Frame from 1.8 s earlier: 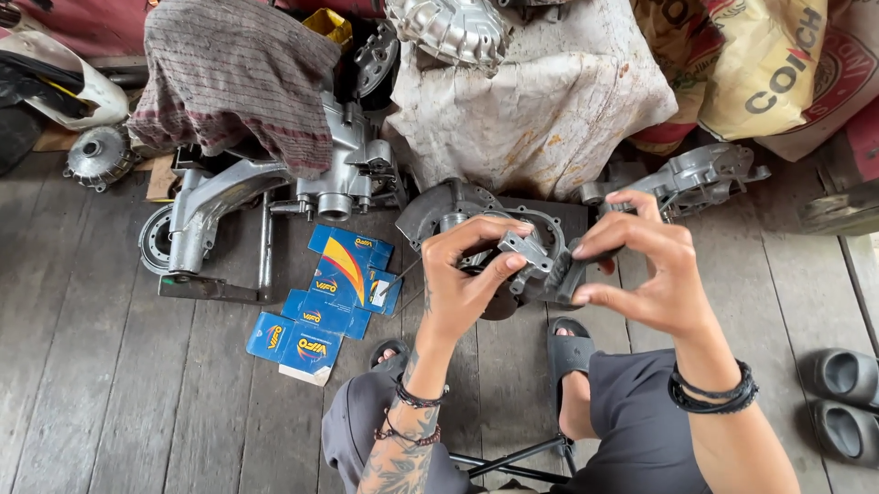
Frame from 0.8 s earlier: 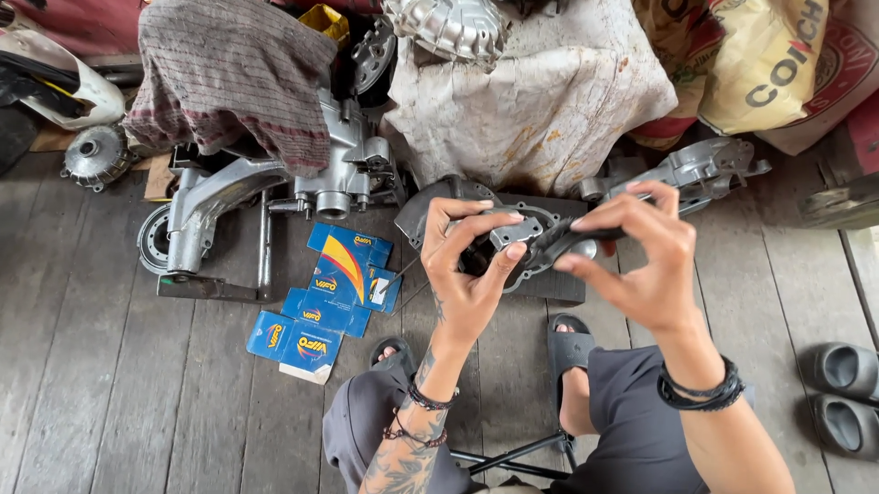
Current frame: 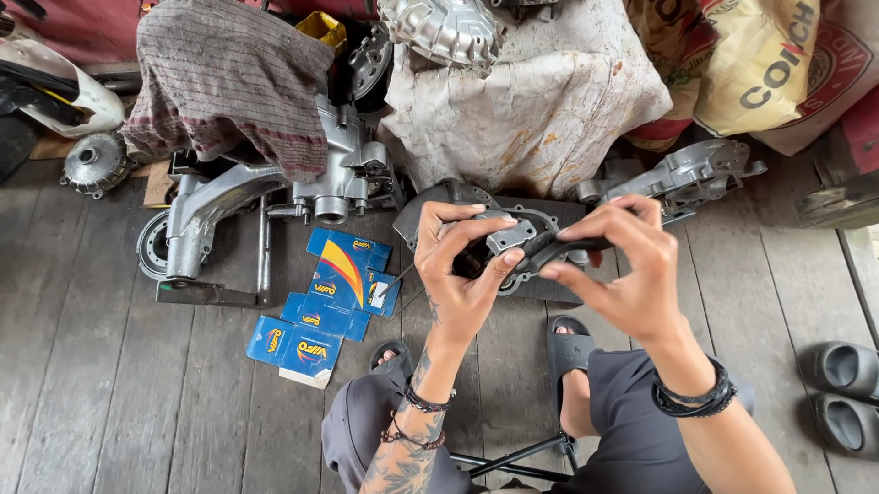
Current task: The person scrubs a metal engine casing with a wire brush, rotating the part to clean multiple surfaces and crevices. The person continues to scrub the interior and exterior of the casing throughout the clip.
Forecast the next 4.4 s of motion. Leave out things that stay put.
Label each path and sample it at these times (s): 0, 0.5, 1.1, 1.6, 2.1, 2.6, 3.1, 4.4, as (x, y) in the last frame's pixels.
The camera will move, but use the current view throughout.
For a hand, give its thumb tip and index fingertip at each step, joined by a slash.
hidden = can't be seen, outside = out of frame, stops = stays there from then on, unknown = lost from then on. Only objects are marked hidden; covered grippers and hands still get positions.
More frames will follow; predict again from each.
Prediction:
black-handled wire brush: (584, 243) (596, 250) (614, 241) (601, 255) (593, 259) (608, 239) (601, 225) (586, 239)
left hand: (521, 249)/(507, 223) (523, 251)/(505, 223) (532, 244)/(521, 222) (522, 240)/(513, 220) (498, 230)/(496, 215) (445, 213)/(481, 213) (469, 205)/(514, 217) (444, 201)/(490, 203)
right hand: (544, 265)/(567, 235) (542, 263)/(567, 243) (574, 244)/(598, 233) (547, 257)/(565, 249) (537, 259)/(559, 253) (587, 228)/(591, 228) (581, 224)/(586, 211) (520, 293)/(563, 227)

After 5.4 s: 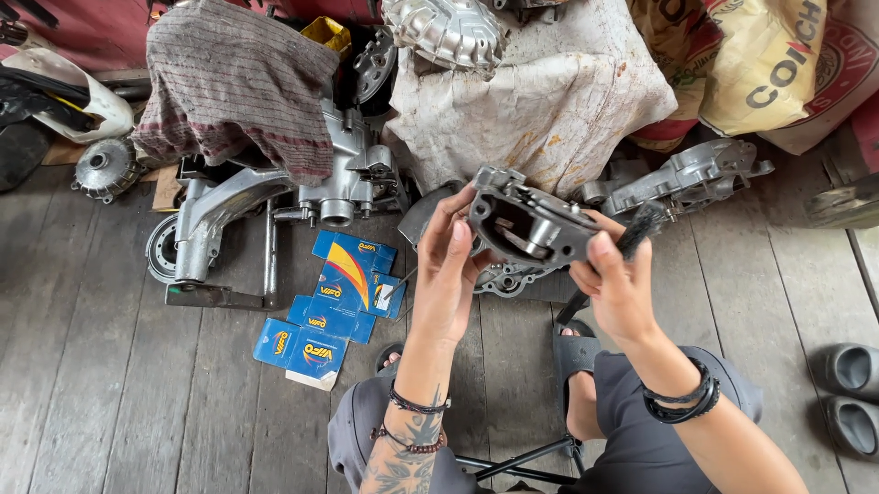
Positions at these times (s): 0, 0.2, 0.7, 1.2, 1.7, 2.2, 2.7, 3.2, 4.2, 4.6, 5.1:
small gray metal engine casing: (532, 224) (537, 224) (516, 240) (496, 263) (496, 267) (481, 255) (482, 258) (486, 255) stops
black-handled wire brush: (608, 263) (610, 260) (597, 275) (556, 280) (545, 286) (545, 270) (550, 274) (550, 271) (554, 266) (558, 265) (566, 280)
left hand: (463, 222)/(480, 192) (471, 230)/(480, 200) (442, 228)/(521, 196) (431, 229)/(502, 232) (429, 228)/(502, 250) (415, 219)/(515, 204) (425, 215)/(514, 207) (434, 211)/(518, 213) (439, 210)/(529, 217) (448, 213)/(515, 216) (433, 216)/(514, 228)
right hand: (600, 241)/(575, 214) (610, 236)/(576, 238) (586, 255)/(547, 230) (536, 284)/(510, 250) (518, 283)/(519, 280) (512, 286)/(495, 236) (499, 313)/(498, 248) (502, 308)/(502, 241) (514, 283)/(549, 280) (516, 273)/(547, 281) (516, 319)/(528, 214)

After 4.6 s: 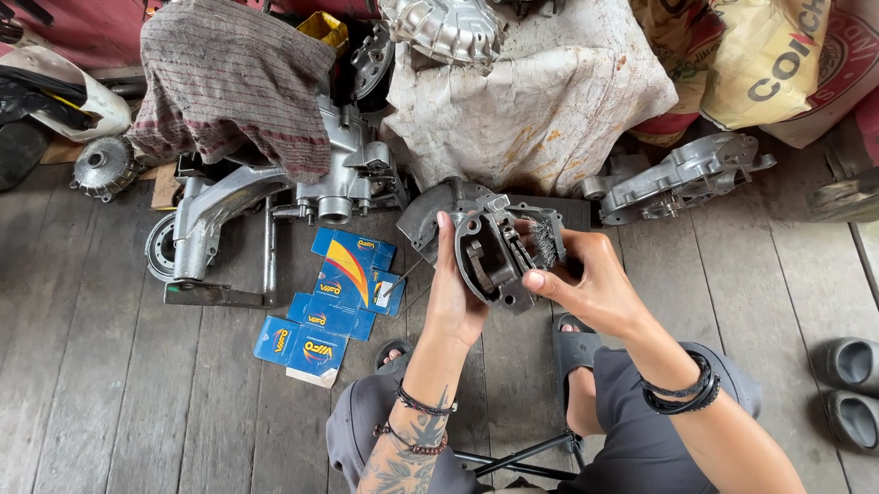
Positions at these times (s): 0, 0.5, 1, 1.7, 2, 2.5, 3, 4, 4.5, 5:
small gray metal engine casing: (493, 255) (486, 255) (489, 265) (494, 266) (499, 270) (507, 271) (506, 270) (473, 255) (511, 279) (499, 272)
black-handled wire brush: (555, 262) (563, 278) (553, 289) (558, 294) (574, 277) (571, 256) (563, 260) (565, 248) (580, 248) (564, 262)
left hand: (444, 210)/(512, 213) (429, 213)/(511, 225) (440, 215)/(506, 220) (445, 216)/(506, 218) (434, 218)/(506, 239) (450, 214)/(512, 241) (445, 207)/(512, 241) (428, 206)/(468, 210) (488, 210)/(548, 253) (469, 212)/(534, 255)
right hand: (512, 271)/(544, 279) (512, 317)/(524, 211) (502, 329)/(497, 233) (506, 327)/(507, 241) (532, 295)/(534, 228) (528, 259)/(520, 223) (532, 246)/(520, 237) (549, 251)/(548, 208) (530, 278)/(529, 213) (541, 263)/(549, 198)

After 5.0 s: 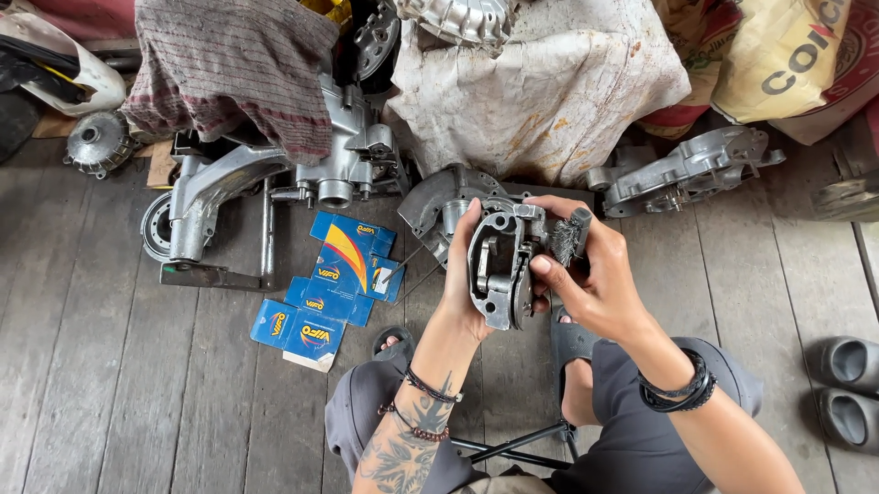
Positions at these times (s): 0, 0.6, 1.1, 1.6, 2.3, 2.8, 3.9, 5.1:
small gray metal engine casing: (504, 262) (496, 244) (493, 224) (495, 229) (501, 227) (491, 230) (494, 231) (502, 232)
black-handled wire brush: (571, 254) (583, 232) (525, 286) (531, 288) (535, 285) (524, 294) (524, 288) (531, 289)
left hand: (475, 200)/(539, 246) (456, 203)/(490, 202) (455, 199)/(476, 208) (468, 193)/(489, 200) (472, 192)/(489, 210) (465, 186)/(478, 201) (462, 194)/(486, 205) (465, 198)/(490, 205)
right hand: (548, 255)/(559, 188) (601, 231)/(610, 183) (511, 264)/(513, 233) (511, 268)/(504, 252) (512, 277)/(501, 263) (505, 283)/(497, 273) (505, 267)/(502, 254) (514, 263)/(509, 244)

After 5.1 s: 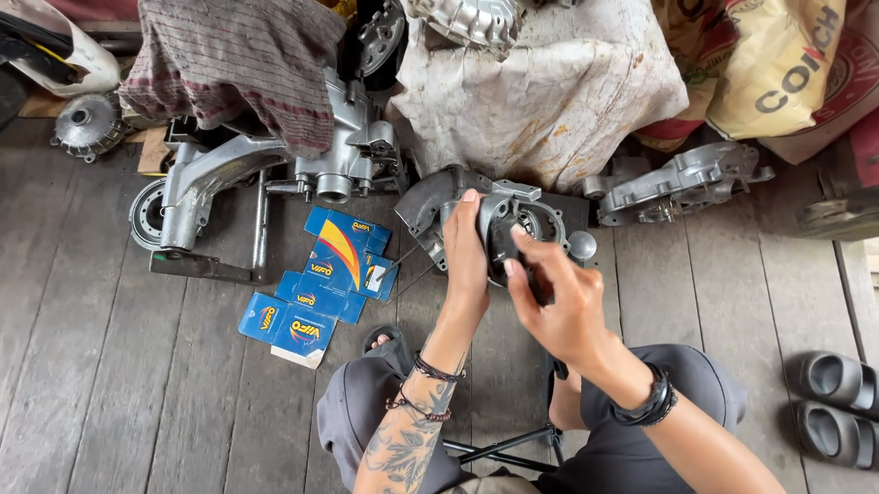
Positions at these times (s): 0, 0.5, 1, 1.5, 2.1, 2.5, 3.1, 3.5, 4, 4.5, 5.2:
small gray metal engine casing: (504, 232) (486, 225) (486, 229) (503, 237) (498, 230) (491, 232) (493, 228) (492, 228) (518, 249) (514, 261) (519, 266)
black-handled wire brush: (533, 290) (523, 296) (528, 301) (542, 292) (540, 296) (530, 309) (529, 301) (528, 304) (625, 229) (618, 241) (610, 257)
left hand: (469, 196)/(493, 206) (465, 182)/(472, 195) (461, 190)/(476, 200) (478, 194)/(497, 212) (472, 190)/(494, 215) (461, 191)/(476, 223) (459, 192)/(486, 206) (463, 187)/(485, 203) (513, 202)/(521, 232) (513, 215)/(498, 250) (504, 226)/(488, 246)
right hand: (516, 263)/(513, 243) (503, 274)/(500, 266) (507, 278)/(502, 268) (523, 264)/(519, 247) (515, 277)/(507, 253) (506, 285)/(498, 265) (510, 278)/(501, 263) (502, 280)/(492, 269) (575, 234)/(557, 234) (560, 252)/(530, 257) (564, 259)/(526, 273)

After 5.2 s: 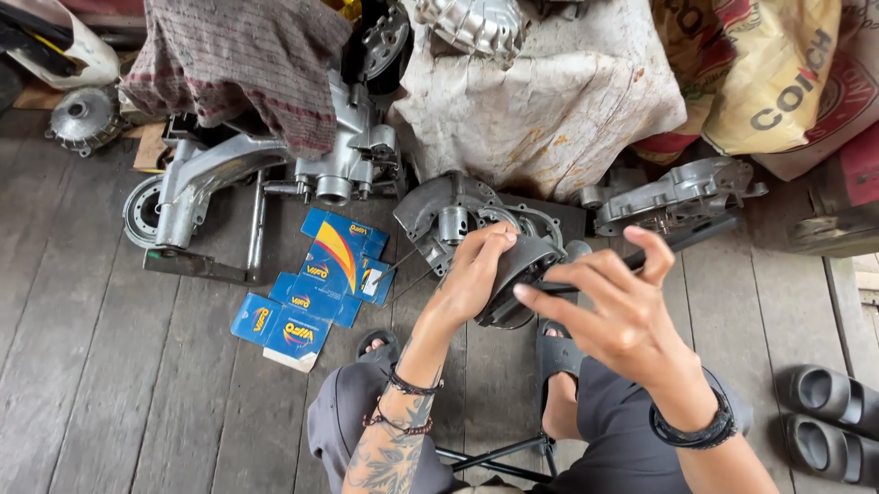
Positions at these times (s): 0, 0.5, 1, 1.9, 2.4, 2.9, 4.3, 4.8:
small gray metal engine casing: (519, 276) (518, 273) (518, 270) (518, 268) (517, 271) (522, 254) (492, 240) (510, 234)
black-handled wire brush: (611, 269) (612, 268) (628, 256) (636, 258) (621, 270) (593, 278) (559, 298) (545, 303)
left hand: (505, 235)/(489, 255) (502, 230)/(508, 255) (503, 231)/(513, 253) (501, 227)/(504, 253) (503, 228)/(504, 254) (488, 212)/(523, 230) (451, 199)/(492, 200) (508, 214)/(518, 210)
right hand: (565, 270)/(527, 283) (561, 270)/(528, 279) (562, 271)/(534, 275) (555, 267)/(539, 269) (554, 271)/(538, 271) (570, 270)/(572, 252) (563, 286)/(584, 224) (511, 314)/(518, 250)

